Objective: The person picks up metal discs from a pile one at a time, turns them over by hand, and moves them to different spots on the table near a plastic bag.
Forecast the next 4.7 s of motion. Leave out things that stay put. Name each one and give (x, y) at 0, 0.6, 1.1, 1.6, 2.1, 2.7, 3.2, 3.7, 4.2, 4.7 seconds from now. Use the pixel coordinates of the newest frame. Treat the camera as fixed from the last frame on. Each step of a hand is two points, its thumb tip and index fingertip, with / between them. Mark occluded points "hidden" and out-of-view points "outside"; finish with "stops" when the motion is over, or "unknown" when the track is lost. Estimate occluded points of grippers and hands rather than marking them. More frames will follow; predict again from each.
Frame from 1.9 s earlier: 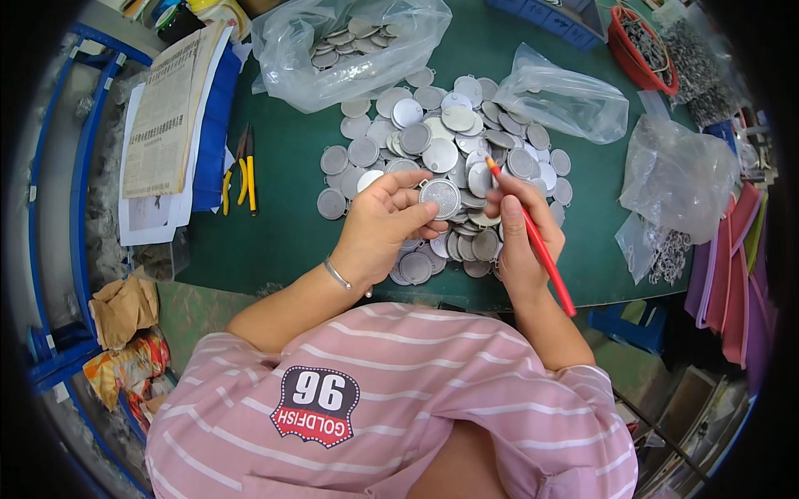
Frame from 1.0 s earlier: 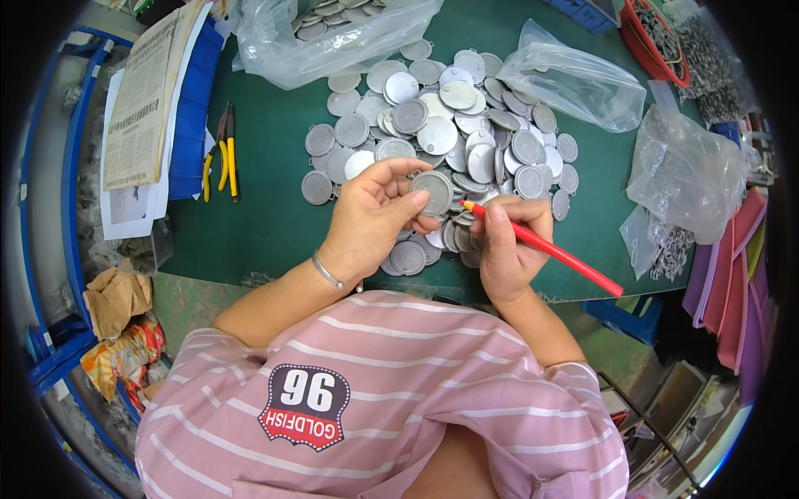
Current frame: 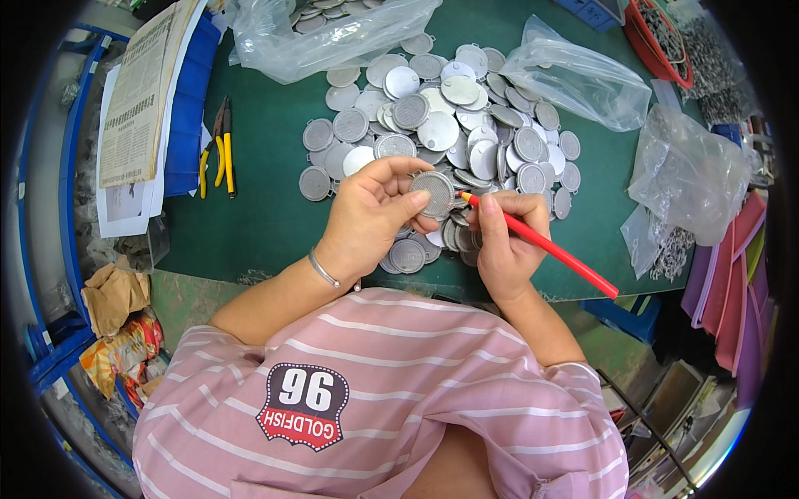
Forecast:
red pen-like tool: (539, 242) (532, 280) (529, 277) (526, 288) (523, 289) (509, 265) (519, 262) (530, 255) (532, 255) (524, 253)
round metal disc: (432, 195) (430, 189) (432, 195) (431, 195) (433, 203) (448, 207) (458, 197) (454, 191) (310, 14) (310, 14)
left hand: (428, 195)/(431, 171) (425, 190)/(428, 166) (430, 200)/(432, 171) (423, 194)/(424, 173) (427, 201)/(428, 179) (421, 185)/(439, 180) (428, 196)/(437, 195) (421, 191)/(432, 191) (323, 71)/(331, 73) (328, 143)/(309, 118)
right hand: (487, 200)/(497, 208) (475, 228)/(493, 237) (469, 224)/(487, 232) (468, 234)/(487, 243) (460, 235)/(475, 243) (457, 228)/(484, 199) (480, 214)/(496, 192) (501, 200)/(505, 185) (500, 202)/(501, 190) (489, 200)/(489, 186)

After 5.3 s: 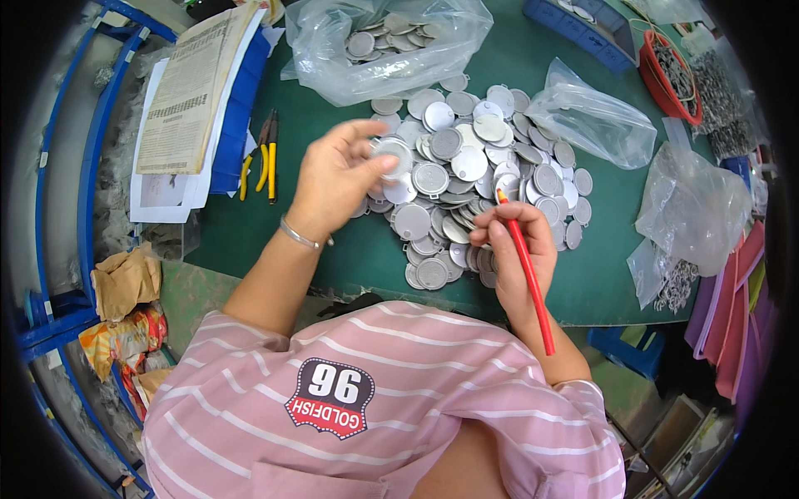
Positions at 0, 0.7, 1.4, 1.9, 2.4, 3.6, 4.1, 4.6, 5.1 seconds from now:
red pen-like tool: (529, 272) (544, 269) (543, 260) (546, 263) (539, 267) (538, 274) (512, 268) (510, 271) (545, 266)
round metal disc: (392, 158) (453, 211) (454, 217) (451, 212) (450, 209) (449, 210) (456, 204) (475, 221) (462, 186)
left hand: (395, 163)/(389, 142) (454, 208)/(455, 188) (457, 215)/(460, 198) (451, 207)/(456, 191) (450, 203)/(454, 187) (449, 203)/(451, 189) (438, 182)/(450, 182) (452, 211)/(457, 211) (433, 178)/(439, 185)
right hand: (497, 224)/(499, 209) (504, 230)/(514, 232) (500, 226)/(508, 229) (505, 226)/(514, 232) (502, 232)/(510, 235) (497, 237)/(506, 242) (468, 236)/(501, 198) (483, 223)/(497, 210) (527, 209)/(521, 202)

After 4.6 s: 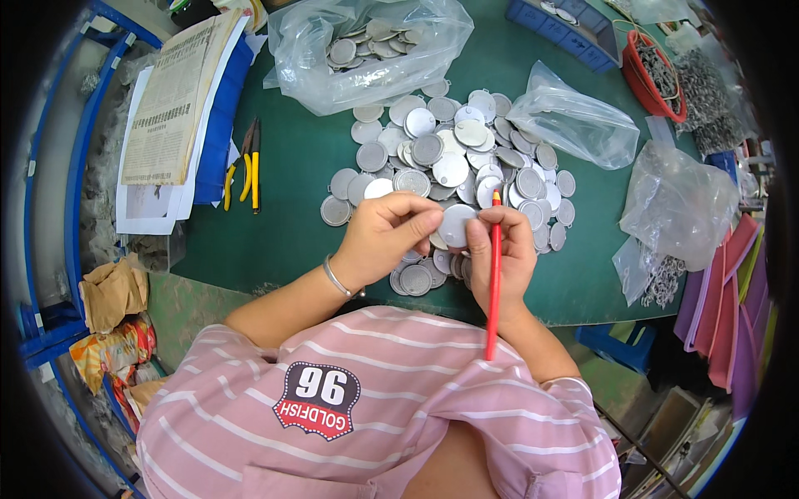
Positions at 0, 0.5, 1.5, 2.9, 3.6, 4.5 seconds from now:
red pen-like tool: (494, 274) (530, 268) (511, 263) (525, 275) (525, 278) (499, 279)
round metal disc: (458, 226) (445, 192) (345, 58) stops
left hand: (435, 217)/(440, 216) (416, 184)/(422, 192) (430, 240)/(425, 235) (433, 210)/(431, 202) stops
right hand: (466, 228)/(480, 215) (510, 213)/(504, 206) (463, 217)/(465, 210) (483, 237)/(485, 243) (481, 242)/(484, 248) (467, 238)/(477, 222)

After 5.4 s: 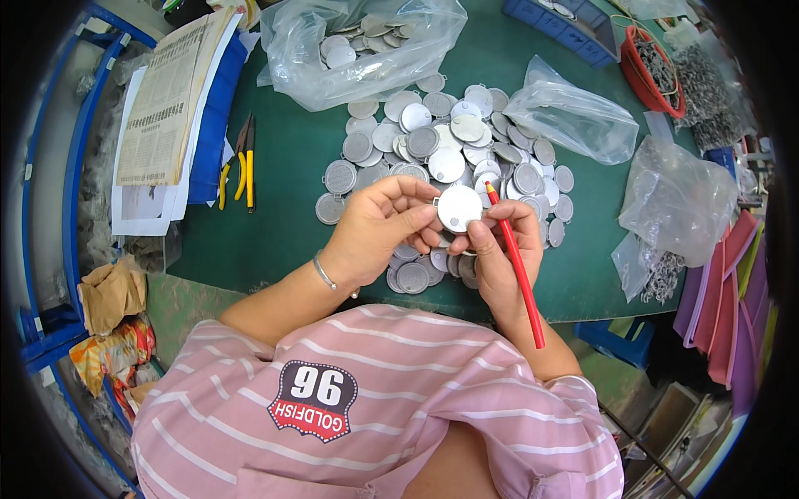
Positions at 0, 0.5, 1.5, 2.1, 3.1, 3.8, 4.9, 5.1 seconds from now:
red pen-like tool: (518, 264) (530, 265) (490, 264) (515, 270) (520, 268) (518, 268) (492, 274) (489, 279)
round metal disc: (458, 208) (452, 204) (352, 34) stops
round metal disc: hidden hidden (429, 222) (433, 201) (435, 205) hidden (446, 214) (446, 215)
left hand: (431, 207)/(438, 198) (420, 198)/(426, 195) (421, 235)/(430, 185) (426, 196)/(427, 182) (429, 199)/(432, 186) unknown
right hand: (477, 224)/(491, 209) (506, 217)/(506, 207) (448, 224)/(462, 208) (493, 220)/(486, 197) (479, 228)/(483, 228) (476, 226)/(482, 227) (460, 232)/(477, 216) (466, 229)/(474, 226)

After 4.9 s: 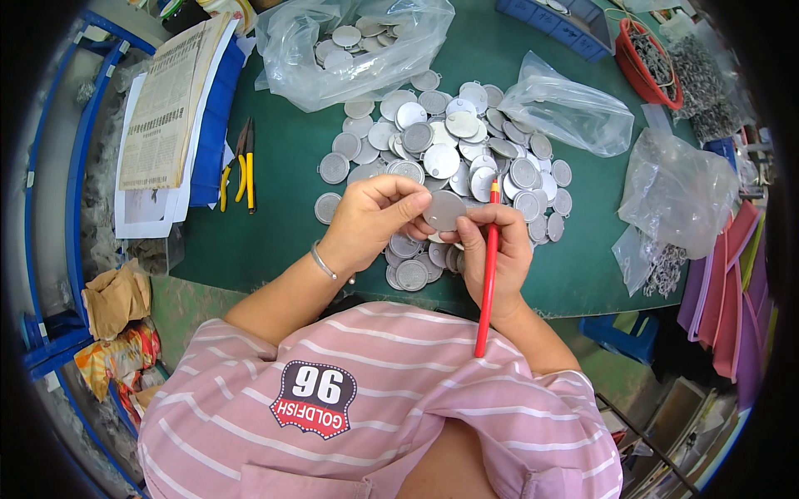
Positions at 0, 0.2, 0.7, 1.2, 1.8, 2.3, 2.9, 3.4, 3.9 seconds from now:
red pen-like tool: (489, 268) (486, 273) (525, 282) (495, 265) (522, 258) (515, 260) (498, 261) (519, 262) (515, 261)
round metal disc: (443, 211) (443, 212) (432, 202) (439, 210) (408, 125) (338, 61) stops
round metal disc: (333, 167) (333, 167) (333, 167) (333, 167) (333, 167) (333, 167) (433, 201) (426, 198) hidden
left hand: (419, 191)/(431, 191) (427, 194)/(439, 198) (424, 201)/(427, 180) (424, 201)/(432, 195) (374, 129)/(394, 126) (341, 173)/(328, 158) (426, 196)/(423, 188) (422, 189)/(418, 186) unknown
right hand: (457, 227)/(473, 211) (462, 224)/(470, 221) (488, 240)/(484, 234) (455, 228)/(465, 206) (490, 211)/(492, 200) (482, 215)/(483, 206) (464, 213)/(467, 202) (479, 226)/(474, 231) (477, 220)/(476, 220)

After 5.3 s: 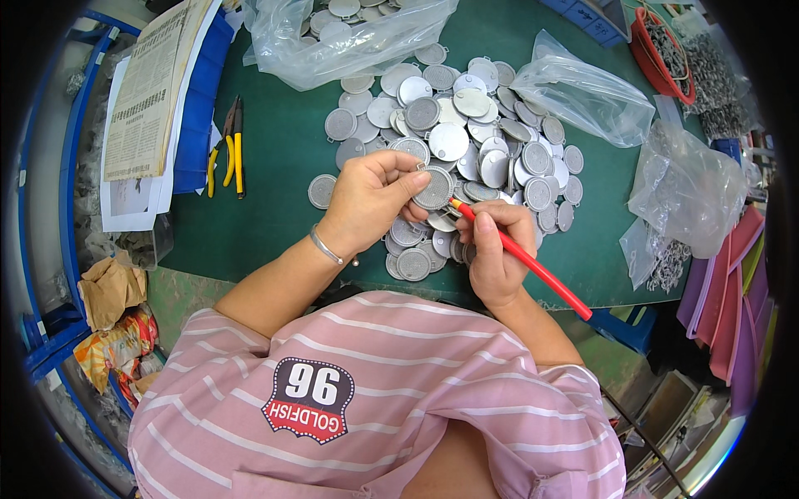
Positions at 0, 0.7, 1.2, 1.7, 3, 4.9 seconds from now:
red pen-like tool: (522, 256) (527, 253) (489, 253) (544, 240) (509, 253) (539, 253)
round metal disc: (432, 188) (433, 192) (435, 194) (443, 168) (344, 8) (344, 8)
round metal disc: (340, 124) (340, 124) (340, 124) (340, 124) (438, 185) (437, 199)
left hand: (427, 176)/(425, 169) (427, 181)/(427, 172) (416, 171)/(430, 178) (413, 155)/(414, 149) (437, 183)/(436, 171) (436, 192)/(441, 183)
right hand: (483, 214)/(481, 214) (484, 208)/(483, 209) (449, 217)/(456, 198) (510, 185)/(511, 175) (482, 197)/(489, 190) (500, 219)/(501, 222)

